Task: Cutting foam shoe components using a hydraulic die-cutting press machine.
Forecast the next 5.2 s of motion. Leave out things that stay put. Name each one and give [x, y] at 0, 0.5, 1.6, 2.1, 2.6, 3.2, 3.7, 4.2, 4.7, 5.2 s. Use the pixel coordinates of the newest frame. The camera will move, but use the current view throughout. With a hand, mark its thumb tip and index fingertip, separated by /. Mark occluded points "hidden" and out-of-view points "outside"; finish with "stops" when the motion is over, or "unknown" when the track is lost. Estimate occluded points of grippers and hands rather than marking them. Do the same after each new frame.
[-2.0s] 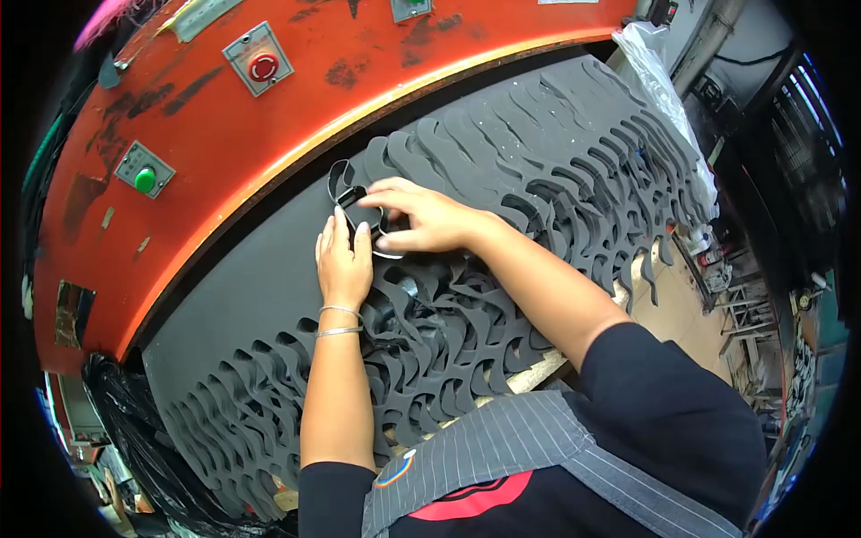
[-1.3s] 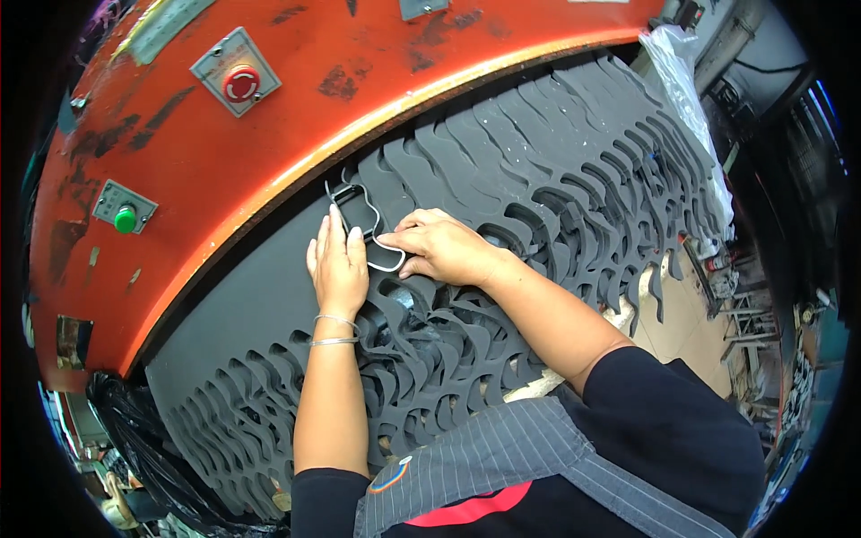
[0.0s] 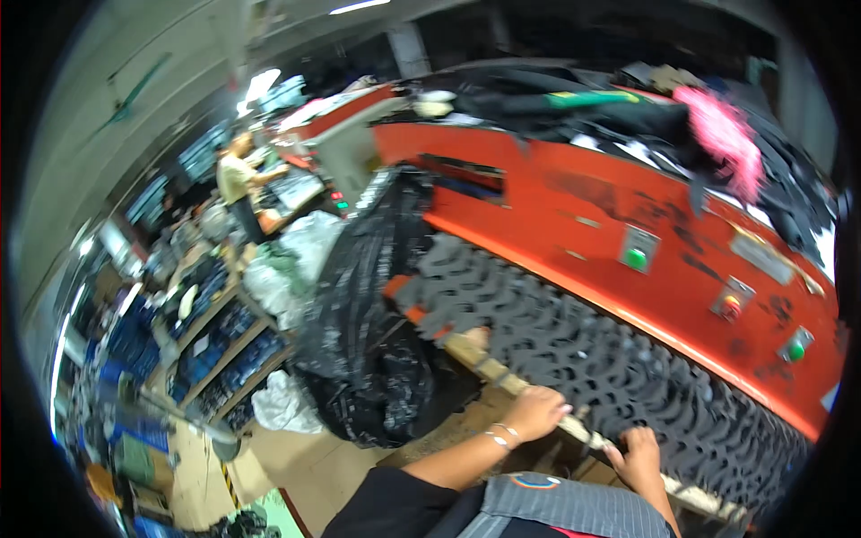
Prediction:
curved metal cutting die: hidden hidden [679, 327] [711, 309] [663, 288] [665, 295] [658, 306] stops
dark gray foam sheet with cutouts: [599, 360] [582, 359] [635, 359] [635, 359] [635, 359] [635, 359] [635, 359] [635, 359] [630, 364] [640, 362]
sliding cutting board with pale edge: [568, 424] [579, 429] [593, 430] [593, 430] [593, 430] [593, 430] [593, 430] [593, 430] [600, 427] [607, 428]
left hand: [567, 409]/[555, 408] [566, 411]/[556, 407] [670, 353]/[671, 347] [668, 348]/[673, 332] [653, 304]/[652, 284] [653, 320]/[656, 289] [641, 281]/[640, 276] [603, 301]/[588, 306] [552, 401]/[545, 378] [539, 407]/[542, 377]
right hand: [606, 451]/[623, 440] [602, 461]/[618, 445] [677, 342]/[675, 333] [709, 312]/[707, 310] [656, 311]/[666, 292] [654, 337]/[663, 314] [697, 300]/[718, 285] [727, 330]/[755, 319] [570, 429]/[593, 415] [587, 430]/[598, 417]

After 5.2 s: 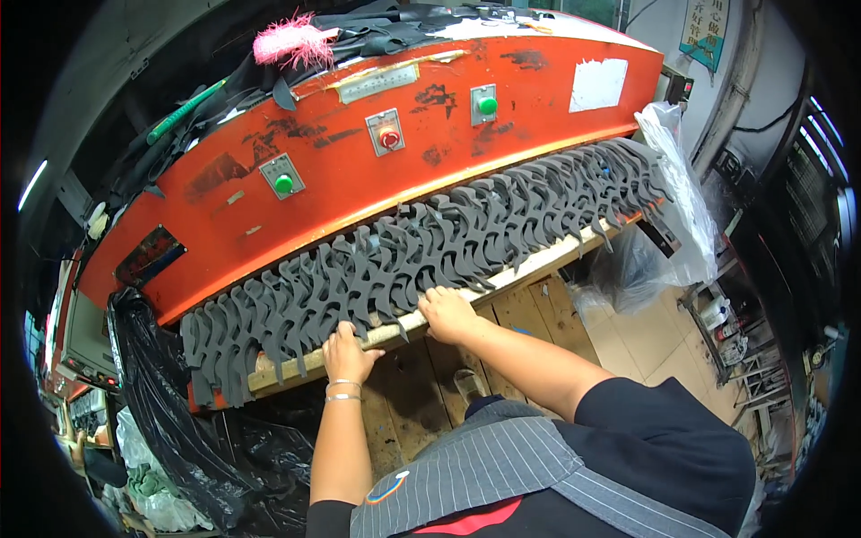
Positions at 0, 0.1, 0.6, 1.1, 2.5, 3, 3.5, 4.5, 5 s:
curved metal cutting die: [385, 199] [385, 199] [385, 199] [388, 192] [367, 190] [371, 203] stops
dark gray foam sheet with cutouts: [417, 246] [414, 249] [415, 240] [407, 248] [407, 248] [407, 248] [407, 248] [387, 262] [403, 243]
sliding cutting board with pale edge: [444, 308] [442, 307] [440, 314] [425, 313] [425, 313] [425, 313] [425, 313] [390, 336] [410, 322]
left hand: [379, 353]/[352, 332] [378, 351]/[351, 332] [379, 355]/[352, 338] [400, 219]/[394, 218] [361, 204]/[355, 196] [328, 185]/[331, 184] [313, 242]/[308, 257] [347, 346]/[341, 350] [337, 331]/[330, 343]
right hand: [433, 327]/[427, 309] [431, 324]/[425, 308] [431, 325]/[429, 315] [397, 210]/[396, 204] [387, 222]/[377, 204] [399, 150]/[406, 130] [450, 153]/[463, 127] [410, 347]/[402, 325] [395, 342]/[394, 321]

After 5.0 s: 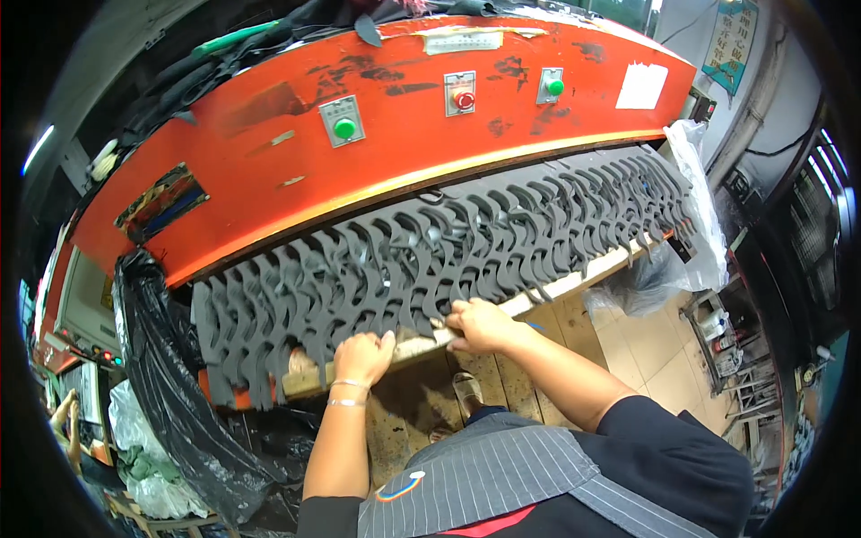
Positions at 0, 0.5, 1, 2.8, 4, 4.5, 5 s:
curved metal cutting die: [430, 198] [422, 198] [442, 171] [405, 206] [405, 206] [405, 206] [413, 208]
dark gray foam sheet with cutouts: [451, 242] [445, 265] [445, 265] [445, 265] [454, 268] [450, 260] [441, 265]
sliding cutting board with pale edge: [471, 327] [470, 342] [470, 342] [470, 342] [477, 329] [474, 327] [477, 372]
left hand: [391, 335]/[376, 349] [432, 227]/[428, 221] [436, 221]/[428, 211] [359, 136]/[355, 146] [383, 351]/[375, 359] [379, 343]/[372, 352] [430, 241]/[423, 237]
right hand: [456, 349]/[453, 326] [435, 216]/[429, 206] [438, 179]/[437, 180] [554, 68]/[578, 62] [435, 365]/[438, 341] [439, 359]/[444, 338] [426, 227]/[420, 218]

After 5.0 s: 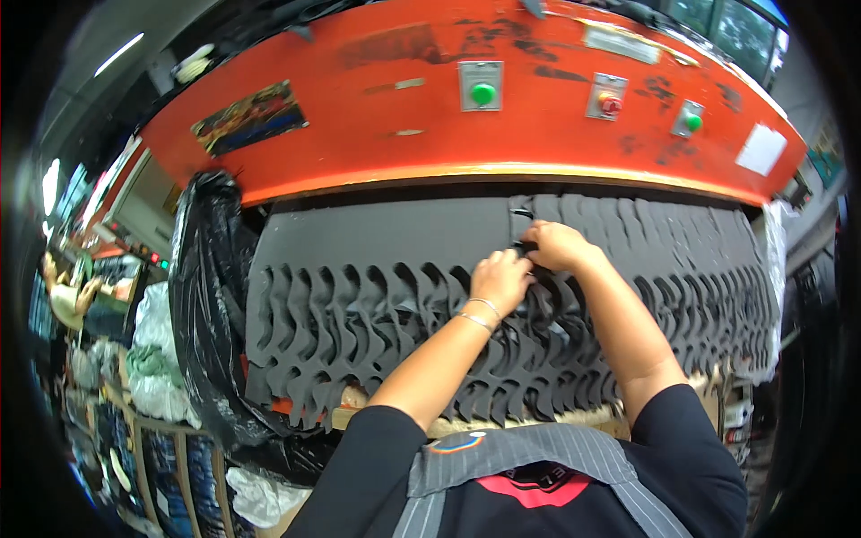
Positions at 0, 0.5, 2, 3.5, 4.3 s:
curved metal cutting die: [526, 235] [550, 208] [498, 220] stops
sliding cutting board with pale edge: [518, 422] [518, 422] [518, 422] [529, 402] [499, 405]
left hand: [532, 280]/[526, 272] [523, 272]/[516, 247] [482, 187]/[479, 178] [409, 403]/[399, 401] [435, 329]/[421, 336]
right hand: [531, 258]/[525, 241] [540, 214]/[540, 214] [613, 175]/[627, 152] [456, 419]/[457, 404] [482, 312]/[481, 302]

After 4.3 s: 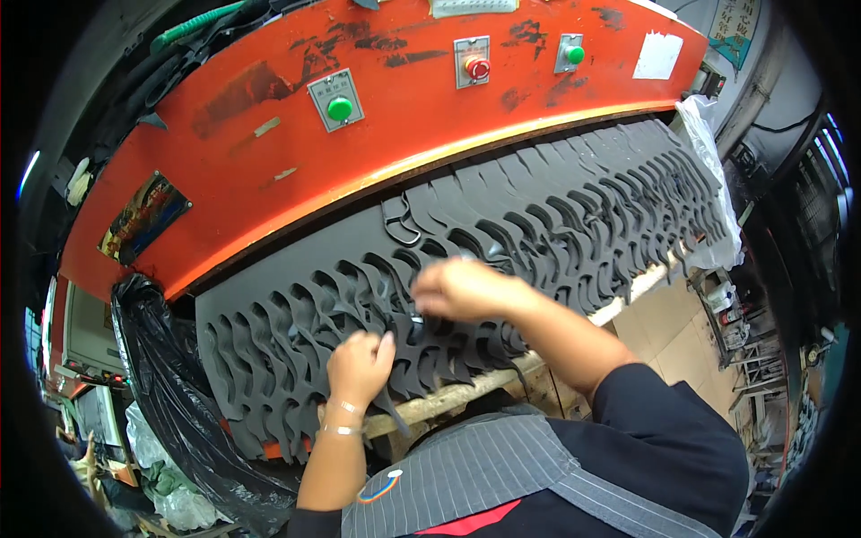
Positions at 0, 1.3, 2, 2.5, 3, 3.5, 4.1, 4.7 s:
curved metal cutting die: [400, 221] [363, 208] [371, 216] hidden hidden hidden hidden [376, 226]
dark gray foam sheet with cutouts: [464, 262] [464, 262] [446, 274] [462, 265] [462, 265] [394, 355] [419, 310] [433, 264]
sliding cutting board with pale edge: [495, 379] [495, 379] [498, 376] [483, 385] [483, 385] [449, 387] [458, 357] [484, 388]
left hand: [392, 341]/[383, 351] [372, 245]/[356, 223] [373, 250]/[356, 224] [399, 142]/[392, 153] [411, 331]/[407, 347] [414, 365]/[393, 367] [381, 369]/[364, 375] [391, 281]/[384, 277]
right hand: [425, 309]/[421, 300] [392, 258]/[381, 218] [397, 260]/[387, 230] [612, 51]/[623, 49] [576, 162]/[571, 142] [481, 353]/[480, 331] [455, 365]/[453, 344] [402, 255]/[397, 243]

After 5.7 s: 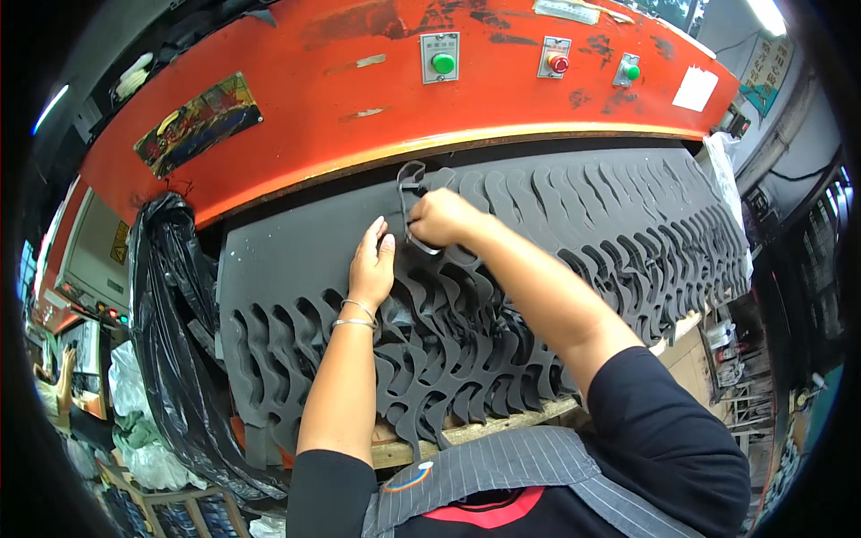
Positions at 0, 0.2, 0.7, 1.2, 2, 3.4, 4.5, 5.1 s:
curved metal cutting die: [416, 206] [409, 214] [413, 218] [417, 247] [417, 247] [417, 247] [422, 218] [377, 182]
dark gray foam sheet with cutouts: [498, 276] [498, 276] [498, 276] [498, 276] [498, 276] [494, 333] [457, 270] [457, 270]
sliding cutting board with pale edge: [518, 420] [518, 420] [518, 420] [518, 420] [518, 420] [512, 427] [448, 391] [448, 391]
left hand: [394, 238]/[384, 220] [403, 246]/[391, 225] [408, 253]/[392, 227] [404, 210]/[399, 200] [387, 416]/[379, 426] [347, 455]/[354, 455] [273, 318]/[257, 297] [386, 238]/[384, 227]
right hand: [417, 230]/[421, 226] [418, 251]/[417, 226] [436, 274]/[428, 242] [546, 168]/[556, 133] [638, 247]/[640, 224] [459, 462]/[464, 435] [430, 234]/[424, 214] [379, 224]/[384, 209]

